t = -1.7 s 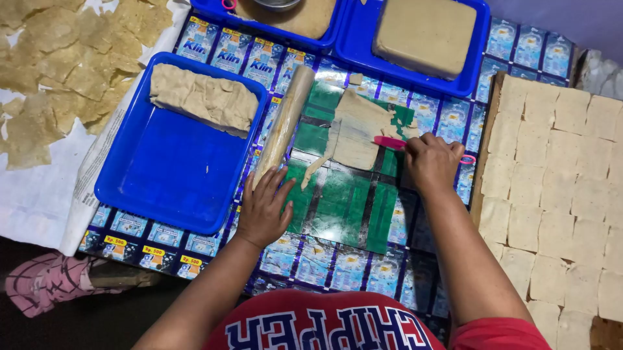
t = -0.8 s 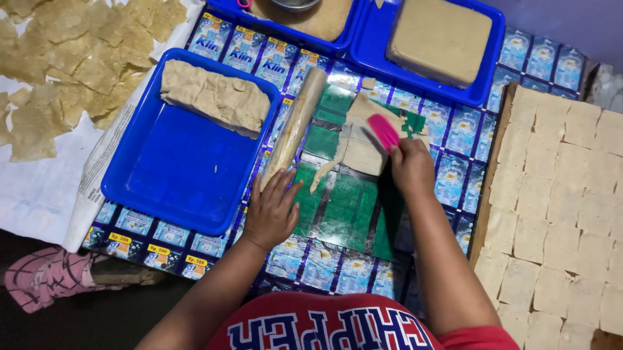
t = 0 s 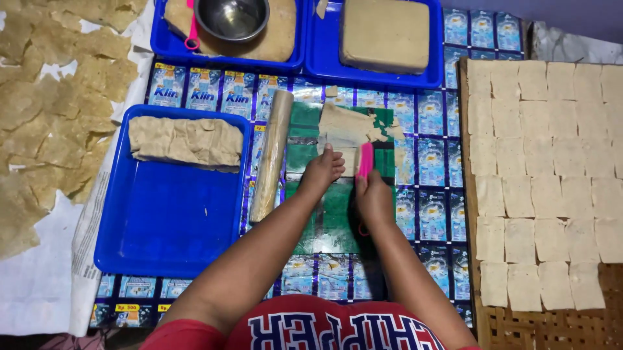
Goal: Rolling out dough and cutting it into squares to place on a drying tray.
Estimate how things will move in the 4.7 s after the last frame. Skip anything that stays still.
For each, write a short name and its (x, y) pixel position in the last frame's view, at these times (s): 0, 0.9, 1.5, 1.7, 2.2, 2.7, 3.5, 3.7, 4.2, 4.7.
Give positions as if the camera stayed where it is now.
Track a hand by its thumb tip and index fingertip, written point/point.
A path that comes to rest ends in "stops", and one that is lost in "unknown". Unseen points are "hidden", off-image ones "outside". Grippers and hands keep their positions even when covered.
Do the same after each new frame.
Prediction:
pink plastic spatula: (365, 175) (368, 179) (369, 182) (369, 182) (369, 182) (369, 182) (369, 182) (369, 191) (323, 225) (378, 141)
cut dough square: (347, 160) (388, 197) (529, 260) (583, 274) (620, 273) outside (621, 285) (621, 285) (621, 285) hidden
left hand: (329, 145)/(342, 156) (377, 140)/(389, 180) (521, 242)/(522, 235) (576, 254)/(584, 250) (620, 256)/outside outside (319, 208)/(319, 188) (288, 221)/(280, 197) stops
right hand: (360, 179)/(366, 185) (429, 207)/(403, 195) (602, 295)/(571, 271) outside outside outside (414, 248)/(412, 240) (375, 220)/(384, 200) (339, 235)/(329, 222) (384, 156)/(383, 149)

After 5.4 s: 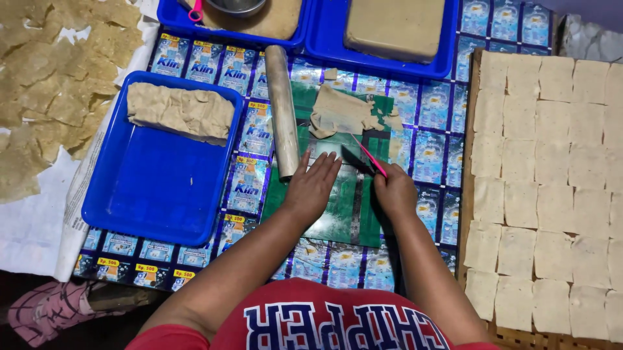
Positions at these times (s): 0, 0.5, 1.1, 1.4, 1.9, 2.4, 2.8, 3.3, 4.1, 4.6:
pink plastic spatula: (374, 162) (392, 155) (375, 149) (368, 150) (382, 150) (354, 136) (359, 138) (376, 137) (387, 126) (414, 168)
plastic-wrapped rolling pin: (282, 112) (282, 112) (282, 112) (282, 112) (282, 112) (282, 112) (282, 112) (282, 112) (262, 95) (260, 103)
left hand: (325, 182)/(341, 158) (323, 184)/(338, 164) (334, 161)/(337, 154) (340, 164)/(333, 159) (332, 155)/(332, 153) (331, 158)/(326, 155) (325, 156)/(324, 154) (313, 156)/(318, 156) (269, 145)/(273, 127) (336, 176)/(338, 153)
right hand: (379, 178)/(374, 164) (391, 173)/(389, 162) (379, 171)/(380, 162) (374, 173)/(377, 171) (380, 172)/(384, 165) (351, 160)/(367, 156) (361, 157)/(368, 155) (371, 153)/(379, 147) (388, 143)/(389, 140) (413, 186)/(413, 182)

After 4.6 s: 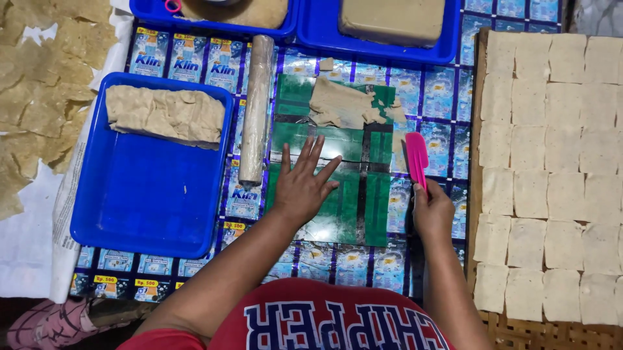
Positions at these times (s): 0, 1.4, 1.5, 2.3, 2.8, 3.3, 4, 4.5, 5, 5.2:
pink plastic spatula: (419, 169) (340, 149) (341, 136) (442, 147) stops
plastic-wrapped rolling pin: (256, 111) (262, 107) (266, 108) (286, 89) (279, 94) (322, 101) (334, 107) (344, 111) (346, 108) (347, 116)
thin rolled dough sheet: (342, 105) (342, 105) (342, 105) (342, 105) (328, 102) (341, 120) stops
left hand: (339, 183)/(340, 158) (272, 156)/(243, 125) (272, 158)/(245, 127) (278, 145)/(251, 114) (270, 148)/(243, 118) (294, 138)/(291, 95) (304, 77)/(298, 86) (312, 74)/(308, 64) (311, 87)/(305, 56) (314, 75)/(307, 40)
right hand: (418, 187)/(418, 183) (351, 158)/(356, 160) (354, 148)/(360, 149) (381, 114)/(379, 109) (339, 105)/(336, 88) (374, 78)/(373, 61) (363, 85)/(372, 97) (385, 73)/(392, 67) (375, 81)/(392, 52) (383, 61)/(406, 35)

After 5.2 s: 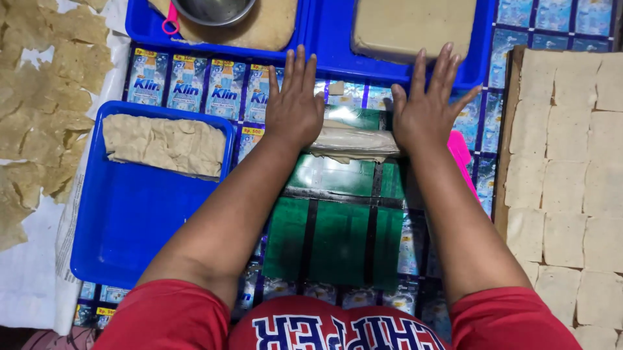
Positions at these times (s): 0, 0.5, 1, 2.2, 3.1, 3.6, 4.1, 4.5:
plastic-wrapped rolling pin: (354, 143) (349, 153) (349, 166) (350, 164) (342, 200) (340, 210) (344, 162) (342, 182)
left hand: (318, 97)/(309, 57) (309, 121)/(307, 79) (314, 133)/(309, 98) (314, 133)/(305, 99) (306, 181)/(300, 148) (306, 198)/(300, 166) (305, 113)/(293, 79) (305, 141)/(296, 109)
right hand: (396, 82)/(426, 50) (387, 115)/(405, 82) (386, 134)/(402, 99) (386, 138)/(396, 110) (380, 181)/(386, 152) (380, 197)/(393, 169) (391, 110)/(409, 80) (385, 144)/(398, 116)

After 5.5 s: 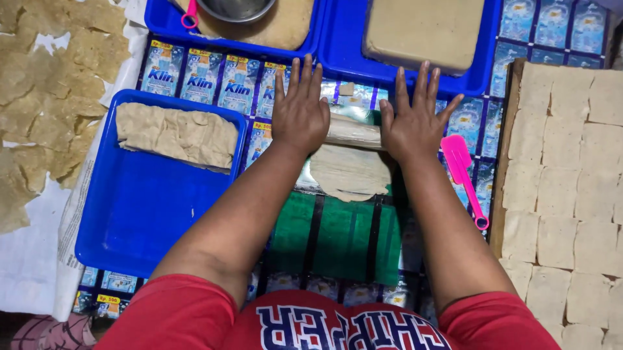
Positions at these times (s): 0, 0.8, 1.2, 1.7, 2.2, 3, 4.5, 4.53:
pink plastic spatula: (464, 178) (464, 178) (464, 178) (462, 174) (451, 176) (396, 236) (423, 178) (428, 179)
plastic-wrapped rolling pin: (352, 134) (350, 164) (342, 190) (337, 189) (287, 158) stops
left hand: (323, 100)/(315, 65) (321, 141)/(316, 110) (314, 197)/(309, 166) (298, 231)/(286, 205) (275, 220)/(276, 206) (275, 221)/(272, 204) stops
right hand: (384, 100)/(404, 70) (380, 144)/(391, 114) (368, 196)/(380, 166) (454, 189)/(468, 182) (447, 194)/(466, 182) (392, 241)/(403, 238) (422, 191)/(430, 189) (429, 195)/(435, 193)

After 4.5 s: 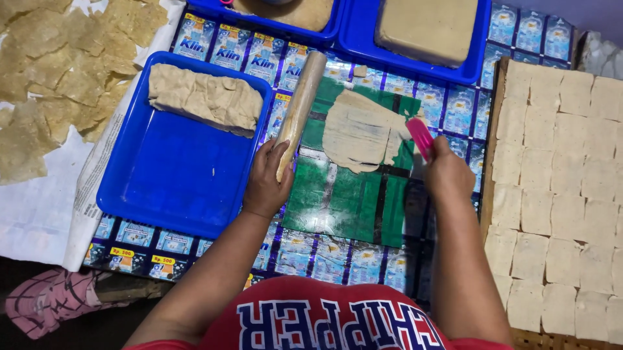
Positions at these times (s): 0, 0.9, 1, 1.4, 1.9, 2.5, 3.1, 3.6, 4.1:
pink plastic spatula: (424, 146) (398, 163) (391, 162) (362, 156) (355, 210) (334, 198) (340, 176) (345, 154) (417, 195)
left hand: (290, 165)/(289, 143) (289, 165)/(288, 144) (288, 165)/(288, 144) (288, 166)/(287, 145) (292, 169)/(290, 149) (300, 206)/(301, 179) (298, 204)/(298, 176) stops
right hand: (428, 153)/(432, 153) (399, 166)/(400, 164) (393, 165)/(395, 162) (361, 163)/(363, 160) (353, 211)/(364, 204) (336, 191)/(346, 187) (340, 168)/(348, 168) (345, 143)/(355, 144) (411, 199)/(412, 181)

